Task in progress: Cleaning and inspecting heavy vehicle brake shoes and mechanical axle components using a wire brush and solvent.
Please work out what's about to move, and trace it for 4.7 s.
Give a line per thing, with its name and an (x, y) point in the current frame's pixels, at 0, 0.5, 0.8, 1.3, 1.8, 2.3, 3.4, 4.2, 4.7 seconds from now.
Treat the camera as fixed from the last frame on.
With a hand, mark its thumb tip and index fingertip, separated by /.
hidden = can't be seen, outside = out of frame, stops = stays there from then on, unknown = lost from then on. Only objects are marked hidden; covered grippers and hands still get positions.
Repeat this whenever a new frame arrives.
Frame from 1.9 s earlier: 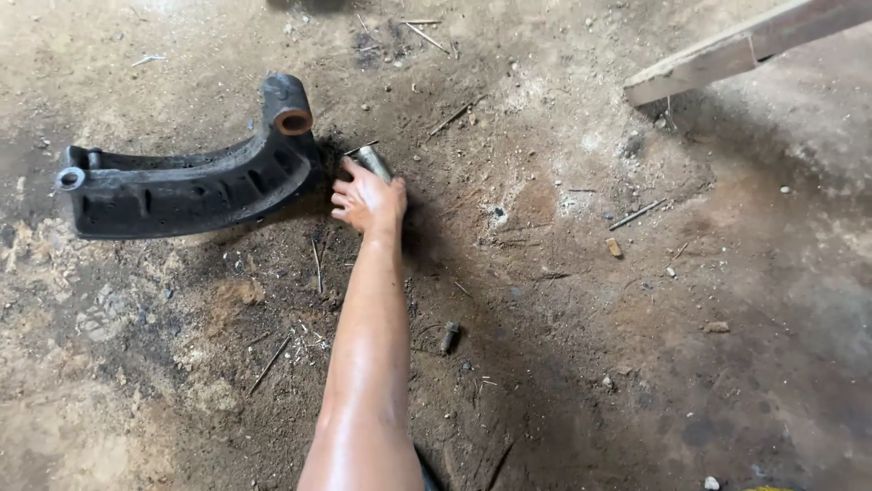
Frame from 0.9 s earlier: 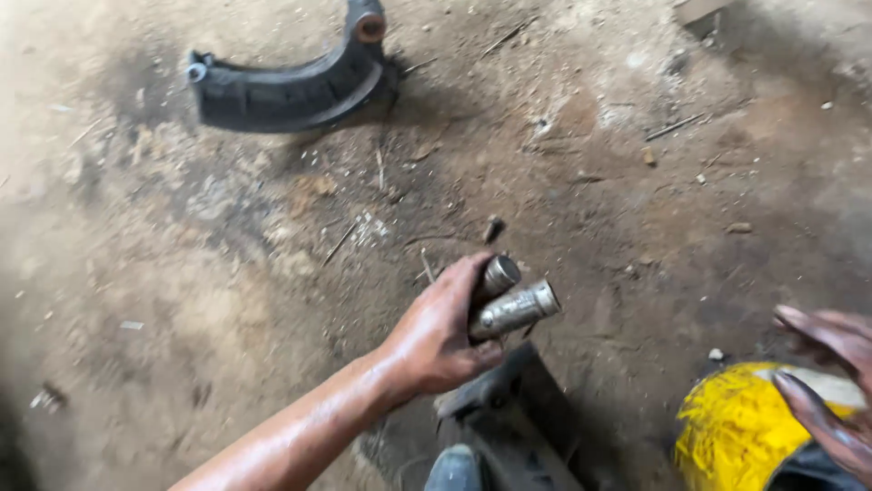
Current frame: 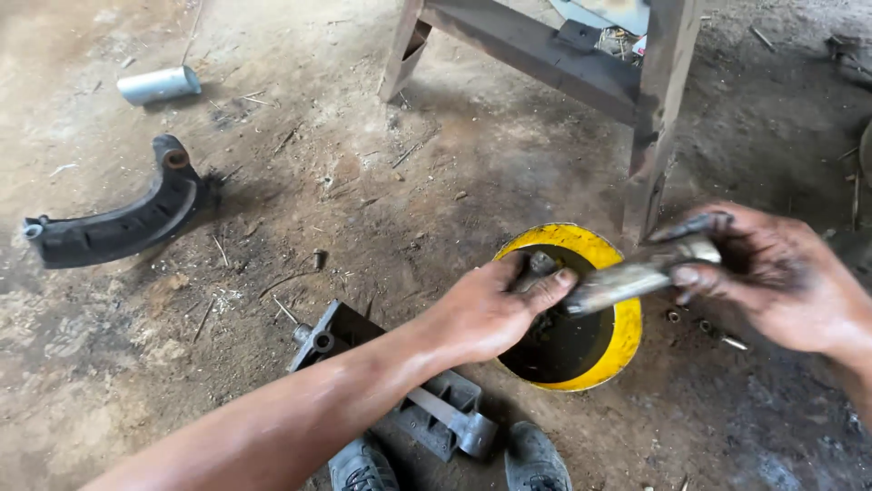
steel anchor pin: (640, 277) (588, 303) (591, 314) (593, 290) (595, 268) (597, 246) (580, 279) (600, 262) (585, 261)
steel anchor pin: (537, 271) hidden hidden hidden (539, 320) (581, 304) hidden (551, 290) hidden
left hand: (567, 294)/(546, 276) (551, 324)/(542, 318) (533, 338)/(530, 335) (536, 352)/(537, 344) (540, 325)/(524, 327) (563, 316)/(559, 295) (568, 331)/(545, 321) (561, 317)/(554, 313) (561, 310)/(550, 284)
right hand: (672, 290)/(655, 256) (586, 298)/(588, 289) (589, 288)/(594, 284) (595, 335)/(593, 333) (560, 345)/(561, 346) (606, 260)/(610, 256) (592, 289)/(584, 275) (604, 281)/(601, 256) (586, 280)/(597, 263)

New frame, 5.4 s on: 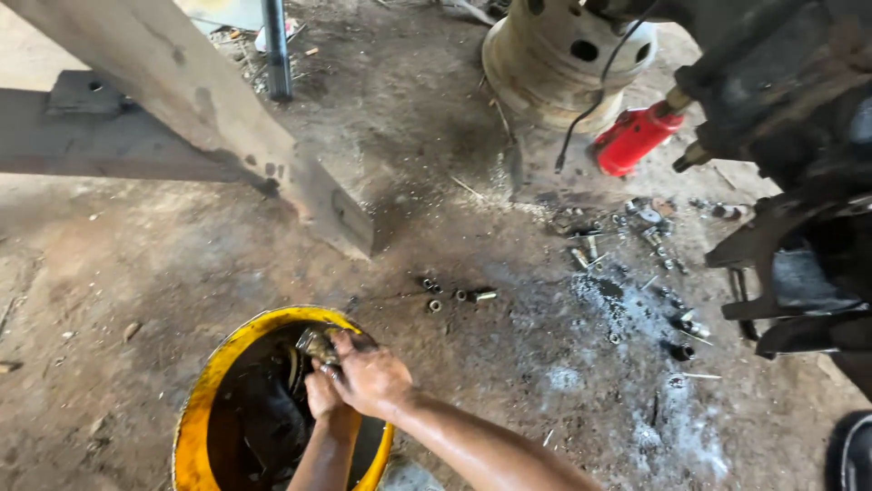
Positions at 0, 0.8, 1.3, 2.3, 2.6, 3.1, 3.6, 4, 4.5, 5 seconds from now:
steel anchor pin: (320, 348) (322, 339) (358, 331) (378, 341) (383, 343) (391, 347) (396, 323) hidden hidden hidden
steel anchor pin: hidden hidden hidden (338, 411) (329, 427) (335, 416) (329, 418) (317, 397) (315, 398) (330, 415)
dark grey rag: (272, 416) (272, 416) (272, 416) (272, 416) (272, 416) (272, 416) (272, 416) (272, 416) (272, 416) (349, 394)
left hand: (347, 379)/(340, 367) (346, 398)/(341, 370) (356, 374)/(347, 390) (349, 422)/(338, 413) (295, 398)/(339, 417) (347, 408)/(350, 412) (320, 404)/(333, 402) (331, 388)/(331, 408) (325, 392)/(327, 403) (311, 410)/(334, 392)
right hand: (336, 371)/(347, 330) (329, 359)/(339, 321) (364, 350)/(369, 315) (399, 354)/(381, 317) (389, 356)/(405, 351) (396, 344)/(390, 348) (403, 347)/(388, 323) (400, 369)/(400, 331) (428, 386)/(432, 390) (355, 371)/(358, 352)

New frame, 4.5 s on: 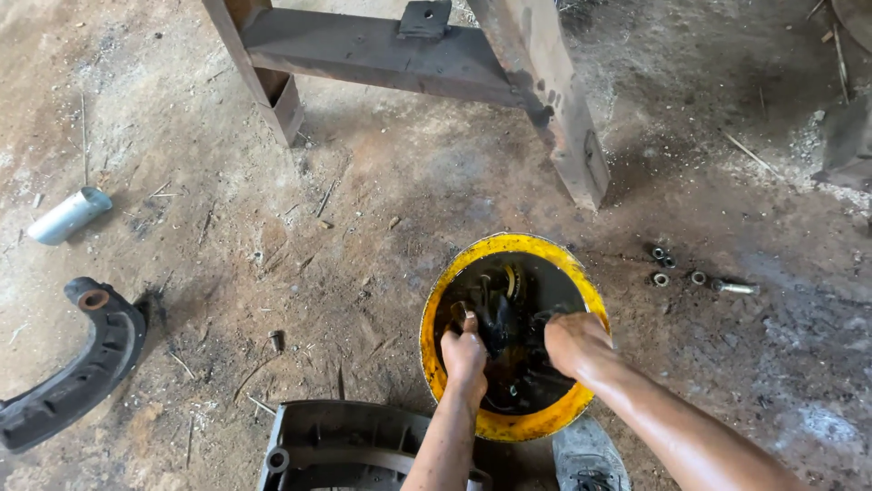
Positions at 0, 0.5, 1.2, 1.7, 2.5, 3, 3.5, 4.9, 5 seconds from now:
steel anchor pin: (461, 319) (476, 339) (497, 343) (513, 346) (521, 337) (527, 357) (518, 364) (516, 358) (516, 357)
dark grey rag: (496, 314) (496, 332) (454, 350) (498, 328) (504, 321) (521, 321) (525, 331) (496, 336) (496, 332)
left hand: (471, 317)/(469, 327) (460, 329)/(483, 320) (487, 343)/(495, 331) (495, 352)/(501, 343) (513, 361)/(510, 351) (499, 356)/(501, 339) (493, 352)/(509, 355) stops
right hand: (574, 344)/(577, 350) (505, 307)/(510, 290) (505, 333)/(496, 316) (551, 290)/(538, 294) (541, 317)/(535, 303) (544, 310)/(548, 300) (557, 314)/(555, 302) (519, 320)/(518, 313) (508, 317)/(511, 308)

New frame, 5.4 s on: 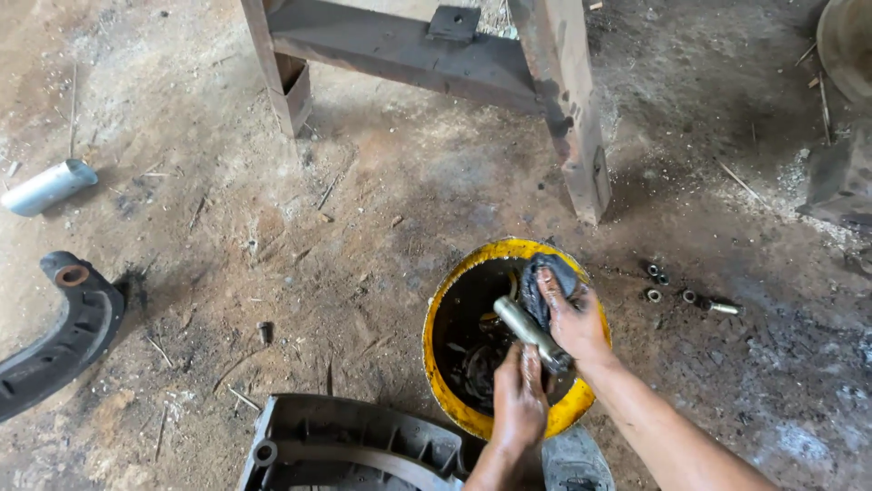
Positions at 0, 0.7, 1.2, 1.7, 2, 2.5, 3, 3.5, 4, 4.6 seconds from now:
steel anchor pin: (529, 331) (494, 310) (518, 327) (511, 330) (523, 332) (490, 316) (474, 339) (475, 347) (459, 331) hidden
dark grey rag: (548, 286) (529, 337) (550, 294) (531, 309) (556, 307) (565, 305) (525, 293) (522, 342) (503, 352) (501, 337)
left hand: (530, 344)/(544, 344) (508, 329)/(519, 320) (524, 334)/(513, 323) (501, 335)/(517, 347) (498, 326)/(520, 351) (490, 325)/(508, 312) (473, 328)/(491, 323) (471, 321)/(502, 314) (477, 327)/(508, 307) (530, 354)/(525, 339)
right hand: (539, 281)/(532, 281) (531, 343)/(529, 313) (564, 301)/(568, 284) (547, 293)/(541, 279) (591, 275)/(565, 275) (588, 297)/(583, 276) (528, 311)/(524, 293) (529, 367)/(521, 347) (513, 367)/(514, 342) (509, 347)/(502, 317)

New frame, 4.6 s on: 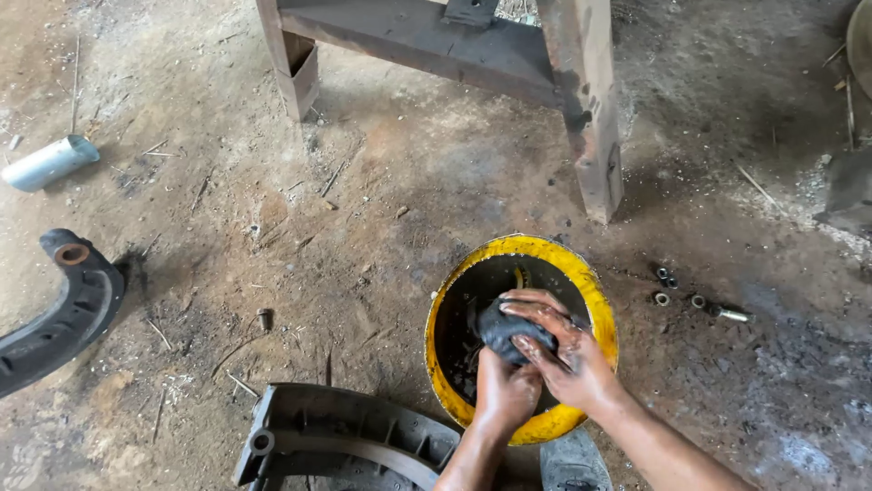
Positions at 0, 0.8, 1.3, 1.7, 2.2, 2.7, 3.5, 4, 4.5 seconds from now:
steel anchor pin: hidden hidden (525, 340) (524, 336) (528, 353) (535, 362) (543, 371) (541, 368) (538, 365)
dark grey rag: (511, 330) (527, 326) (550, 329) (572, 312) (548, 324) (557, 332) (568, 345) (542, 297) (561, 347)
left hand: (539, 348)/(534, 332) (539, 358)/(527, 334) (538, 357)/(514, 333) (537, 348)/(513, 322) (539, 368)/(523, 327) (548, 374)/(533, 339) (554, 389)/(543, 346) unknown
right hand: (518, 340)/(512, 309) (524, 327)/(523, 315) (566, 318)/(554, 305) (581, 290)/(567, 283) (541, 312)/(544, 311) (551, 315)/(556, 296) (562, 335)/(563, 324) (530, 299)/(530, 274) (548, 322)/(547, 305)

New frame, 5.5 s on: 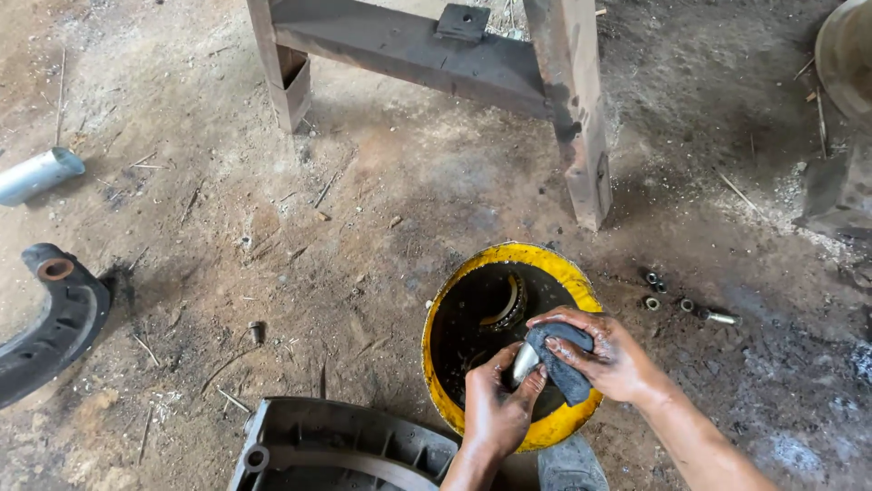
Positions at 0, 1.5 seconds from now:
steel anchor pin: (525, 363) (536, 387)
dark grey rag: (561, 355) (596, 348)
left hand: (543, 375)/(533, 348) (516, 352)/(545, 383)
right hand: (545, 345)/(535, 327) (592, 338)/(590, 319)

